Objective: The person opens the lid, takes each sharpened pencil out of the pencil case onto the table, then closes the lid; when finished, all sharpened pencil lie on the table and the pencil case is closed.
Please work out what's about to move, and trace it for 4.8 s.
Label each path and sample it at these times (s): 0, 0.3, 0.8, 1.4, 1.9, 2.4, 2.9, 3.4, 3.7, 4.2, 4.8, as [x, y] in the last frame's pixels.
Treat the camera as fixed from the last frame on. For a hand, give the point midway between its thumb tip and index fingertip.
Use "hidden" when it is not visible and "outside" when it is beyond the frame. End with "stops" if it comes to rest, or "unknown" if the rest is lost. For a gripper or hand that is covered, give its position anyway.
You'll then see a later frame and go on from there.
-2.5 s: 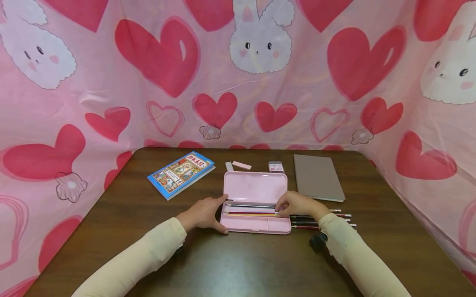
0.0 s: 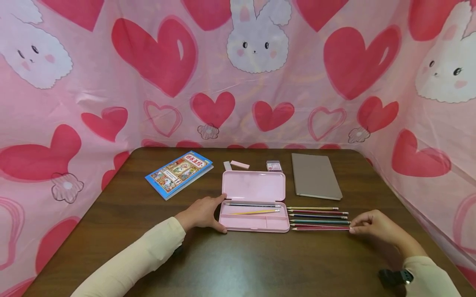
yellow pencil: [254, 213] [254, 213] [254, 213] [254, 213] [254, 213] [254, 213] [254, 213] [254, 211] [253, 212] [265, 208] [289, 211]
right hand: [353, 233] [354, 235] [352, 237] [333, 221] [304, 209] [279, 206] [274, 210] [277, 215] [277, 215] [294, 213] [321, 217]

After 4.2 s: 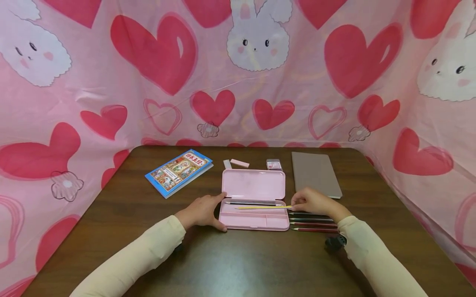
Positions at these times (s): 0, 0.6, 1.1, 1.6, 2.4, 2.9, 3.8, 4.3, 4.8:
yellow pencil: [265, 207] [289, 210] [313, 221] [326, 236] [324, 237] [312, 235] stops
right hand: [294, 212] [320, 216] [347, 227] [360, 240] [359, 239] [334, 221] [278, 206] [273, 209] [276, 212]

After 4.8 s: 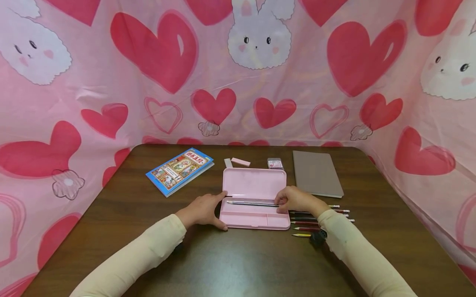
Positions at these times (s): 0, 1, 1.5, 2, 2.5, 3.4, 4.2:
black pencil: [254, 204] [253, 210] [262, 204] [283, 206] [312, 220] [325, 245] [320, 245]
right hand: [277, 211] [277, 214] [287, 211] [312, 215] [344, 228] [358, 249] [346, 238]

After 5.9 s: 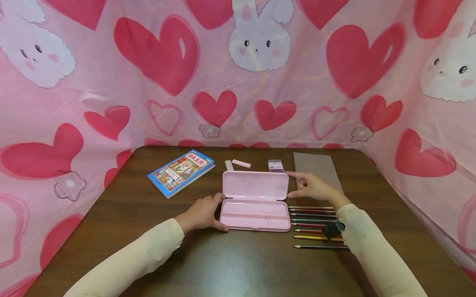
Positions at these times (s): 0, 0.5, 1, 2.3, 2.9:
pink pencil case: [255, 201] [255, 207] [254, 213] stops
right hand: [287, 186] [293, 199] [289, 220] [280, 215] [280, 216]

